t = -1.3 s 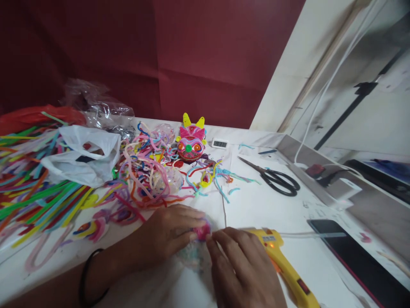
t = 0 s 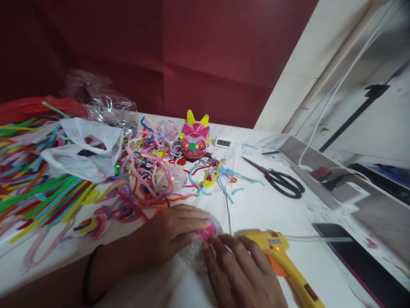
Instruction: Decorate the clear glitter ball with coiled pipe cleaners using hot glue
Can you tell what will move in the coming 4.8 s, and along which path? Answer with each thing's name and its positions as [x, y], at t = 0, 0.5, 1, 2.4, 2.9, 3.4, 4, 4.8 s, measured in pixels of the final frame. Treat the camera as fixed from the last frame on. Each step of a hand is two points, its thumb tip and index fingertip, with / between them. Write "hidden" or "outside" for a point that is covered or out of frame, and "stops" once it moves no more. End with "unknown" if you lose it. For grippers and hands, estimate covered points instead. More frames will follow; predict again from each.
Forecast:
clear glitter ball with pink coil: [201, 241] [200, 241] [207, 245] [202, 227] [204, 235] [199, 238] stops
orange pipe cleaner: [177, 198] [177, 198] [177, 198] [177, 198] [177, 198] [179, 200] [182, 190] [197, 179]
pink pipe cleaner: hidden hidden hidden [184, 187] [203, 164] [206, 168] hidden hidden
left hand: [202, 235]/[215, 228] [200, 232]/[215, 225] [204, 256]/[219, 229] [214, 286]/[226, 278] [205, 263]/[215, 259] [166, 200]/[172, 208] [168, 191]/[173, 200] [167, 185]/[173, 190]
right hand: [215, 262]/[204, 248] [219, 261]/[208, 250] [237, 245]/[227, 233] [190, 193]/[193, 191] [224, 161]/[227, 164] [232, 175]/[228, 179] [200, 174]/[203, 174] [221, 171]/[226, 179]

